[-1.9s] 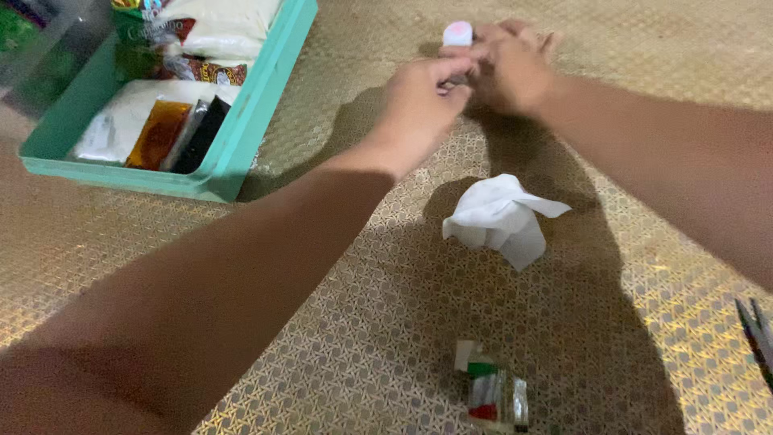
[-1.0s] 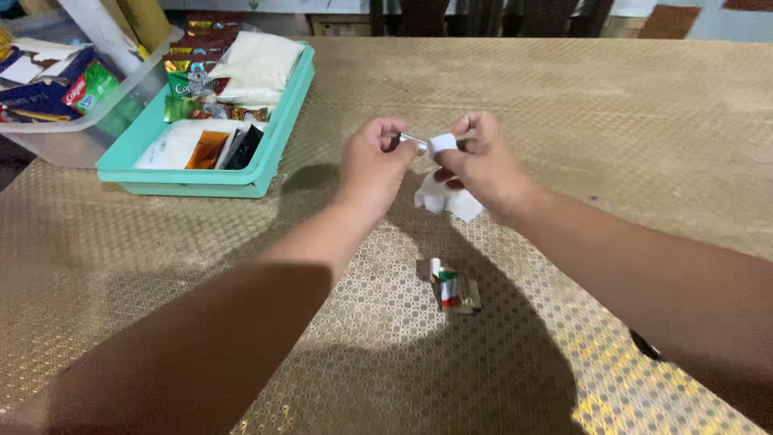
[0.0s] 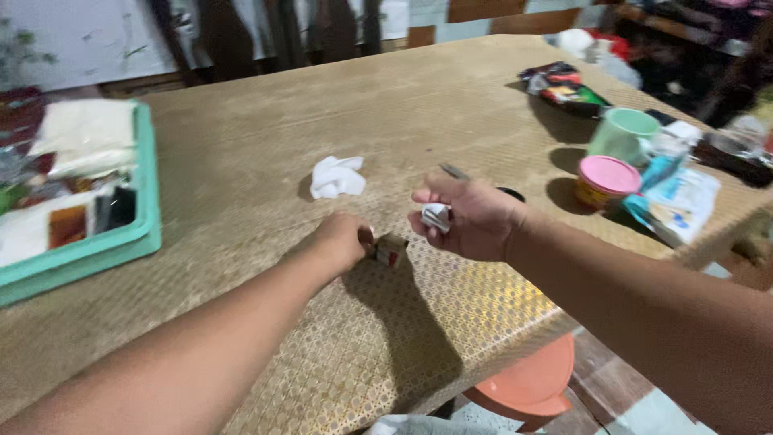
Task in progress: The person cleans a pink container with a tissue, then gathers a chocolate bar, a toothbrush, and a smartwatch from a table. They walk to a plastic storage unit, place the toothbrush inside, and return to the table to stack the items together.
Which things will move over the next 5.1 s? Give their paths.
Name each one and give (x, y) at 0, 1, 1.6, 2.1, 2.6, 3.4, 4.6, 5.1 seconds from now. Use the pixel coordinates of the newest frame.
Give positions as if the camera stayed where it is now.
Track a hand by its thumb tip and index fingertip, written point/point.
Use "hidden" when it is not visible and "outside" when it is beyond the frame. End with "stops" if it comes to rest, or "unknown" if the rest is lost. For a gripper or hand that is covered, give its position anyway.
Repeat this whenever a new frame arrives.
pink lidded container: (606, 181) (606, 181) (606, 181) (606, 181) (606, 181) (606, 181) (606, 181) (568, 182)
white tissue: (337, 178) (337, 178) (337, 178) (337, 178) (337, 178) (379, 137) (563, 124) (606, 135)
green and red sachet scraps: (389, 250) (585, 131) (669, 99) (683, 109) hidden hidden hidden hidden
left hand: (367, 250)/(371, 240) (539, 127)/(535, 145) (648, 107)/(632, 104) (663, 146)/(638, 140) (599, 94)/(591, 64) (361, 140)/(345, 127) (518, 163)/(493, 145) (565, 213)/(520, 159)
right hand: (425, 175)/(425, 196) (584, 133)/(577, 144) (642, 132)/(641, 134) (654, 122)/(638, 130) (664, 67)/(656, 74) (464, 108)/(457, 116) (562, 108)/(566, 111) (586, 128)/(583, 127)

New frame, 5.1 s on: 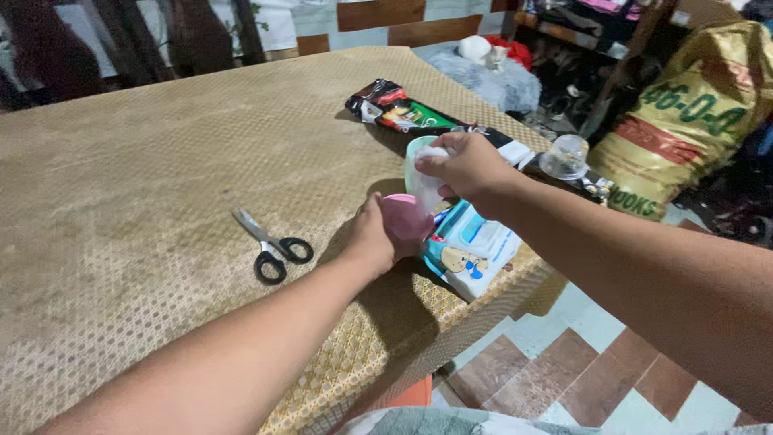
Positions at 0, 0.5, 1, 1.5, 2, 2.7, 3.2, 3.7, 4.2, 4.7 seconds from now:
pink lidded container: (406, 222) (344, 181) (311, 172) (291, 162) (268, 162) (276, 156) (259, 145) (251, 138) (227, 129) (241, 135)
white tissue: (426, 173) (335, 169) (333, 168) (310, 129) (266, 166) (270, 128) (275, 128) (244, 126) (241, 155) (244, 115)
left hand: (422, 250)/(376, 188) (377, 191)/(342, 153) (345, 195)/(281, 135) (336, 195)/(261, 116) (331, 195)/(253, 110) (328, 186)/(255, 104) (321, 170)/(233, 93) (317, 167)/(234, 85) (312, 166)/(221, 78) (311, 167)/(225, 79)
right hand: (416, 160)/(422, 157) (364, 198)/(334, 178) (378, 182)/(348, 172) (321, 128)/(330, 117) (310, 168)/(280, 155) (320, 134)/(284, 119) (327, 128)/(289, 115) (314, 141)/(260, 127) (289, 154)/(269, 130) (299, 144)/(275, 123)

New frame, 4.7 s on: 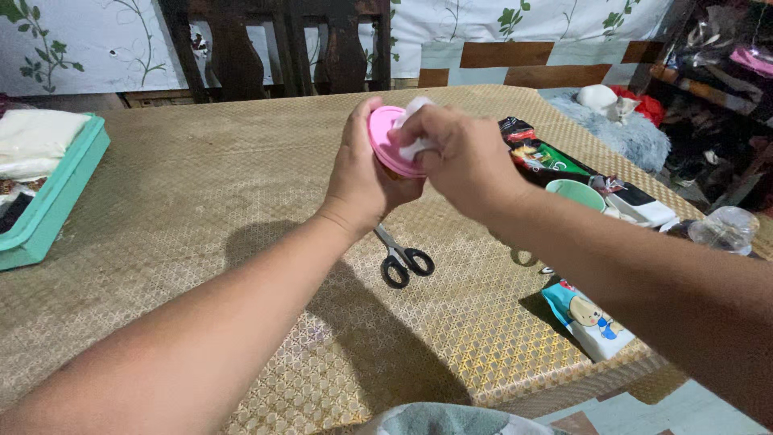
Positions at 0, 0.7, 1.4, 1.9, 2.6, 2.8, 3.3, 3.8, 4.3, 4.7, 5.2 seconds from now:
pink lidded container: (393, 143) (384, 144) (353, 134) (323, 138) (296, 145) (302, 128) (350, 168) (286, 155) (127, 124) outside outside
white tissue: (414, 127) (400, 135) (391, 147) (328, 111) (301, 139) (333, 152) (355, 145) (366, 123) (221, 141) (76, 149) outside
left hand: (425, 181)/(377, 97) (422, 180)/(366, 100) (384, 175)/(324, 89) (364, 177)/(313, 89) (340, 154)/(307, 99) (331, 138)/(276, 85) (403, 204)/(342, 108) (322, 185)/(236, 114) (106, 111)/(126, 106) outside outside
right hand: (423, 159)/(410, 138) (412, 149)/(409, 120) (400, 155)/(388, 137) (349, 127)/(331, 111) (311, 158)/(288, 137) (358, 169)/(329, 159) (372, 170)/(341, 146) (374, 131)/(364, 121) (194, 126)/(165, 115) (33, 161)/(19, 151) outside

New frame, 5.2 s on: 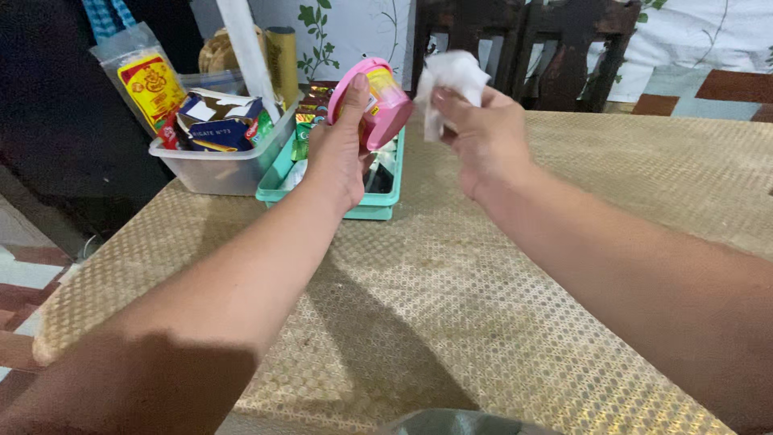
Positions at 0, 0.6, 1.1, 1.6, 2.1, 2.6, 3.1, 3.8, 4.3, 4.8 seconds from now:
pink lidded container: (376, 105) (344, 114) (344, 112) (339, 108) (334, 114) (321, 118) (320, 117) (317, 117) (308, 103) (312, 113)
white tissue: (449, 87) (396, 102) (398, 101) (429, 81) (378, 92) (371, 112) (410, 103) (385, 122) (397, 122) (359, 109)
left hand: (356, 84)/(365, 102) (333, 89)/(344, 112) (317, 91)/(351, 111) (306, 90)/(351, 93) (300, 95)/(344, 103) (289, 99)/(333, 109) (291, 102)/(319, 103) (295, 104)/(311, 102) (275, 88)/(311, 93) (286, 96)/(310, 108)
right hand: (438, 91)/(436, 85) (395, 122)/(390, 120) (393, 112)/(389, 107) (420, 96)/(429, 80) (363, 128)/(359, 102) (350, 127)/(363, 114) (392, 111)/(405, 92) (372, 122)/(367, 116) (401, 120)/(396, 121) (351, 130)/(342, 107)

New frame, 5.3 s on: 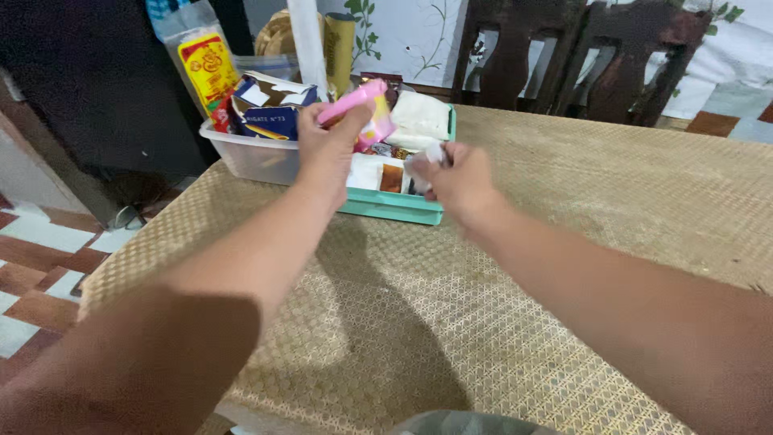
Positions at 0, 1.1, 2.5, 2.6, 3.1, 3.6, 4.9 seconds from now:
pink lidded container: (364, 115) (341, 167) hidden hidden hidden hidden hidden
white tissue: (426, 167) (479, 159) outside outside outside outside outside
left hand: (368, 108)/(341, 104) (457, 135)/(436, 125) outside outside outside outside outside
right hand: (411, 163)/(416, 164) (487, 149)/(478, 157) outside outside outside outside outside

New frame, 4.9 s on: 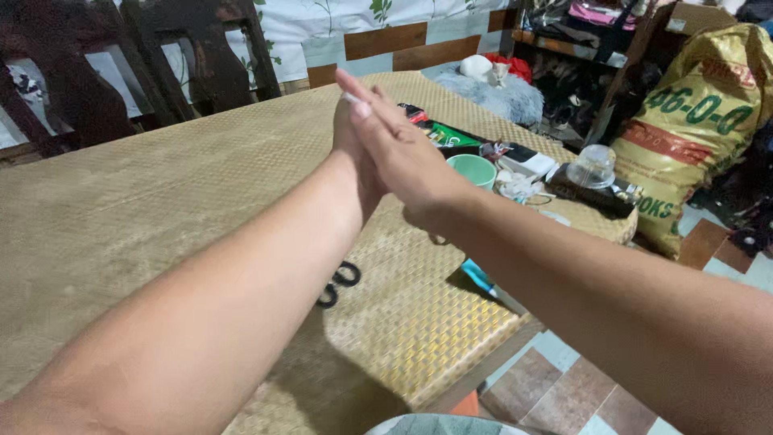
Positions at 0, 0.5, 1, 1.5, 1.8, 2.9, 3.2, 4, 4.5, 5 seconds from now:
mint green mug: (472, 172) (472, 172) (472, 172) (448, 187) (420, 195) (405, 197) stops
black and green snack bag: (442, 134) (442, 134) (442, 134) (442, 134) (442, 134) (508, 56) (506, 50) (505, 60) (512, 76) (513, 82)
bunch of crumpled tissues and scraps: (517, 186) (517, 186) (517, 186) (518, 188) (513, 188) (508, 178) (521, 187) (509, 197) (532, 165) (548, 133)
left hand: (360, 76)/(394, 67) (460, 75)/(523, 78) (517, 153)/(483, 124) (464, 187)/(433, 154) (444, 191)/(417, 169) (432, 84)/(433, 68) (430, 83)/(428, 56) (427, 99)/(422, 67) (434, 111)/(430, 84) (440, 119)/(432, 87)
right hand: (359, 109)/(340, 80) (484, 62)/(475, 93) (505, 132)/(510, 144) (497, 208)/(498, 175) (509, 205)/(502, 197) (506, 171)/(506, 171) (503, 176)/(504, 179) (521, 205)/(495, 187) (529, 168)/(521, 155) (546, 130)/(540, 128)

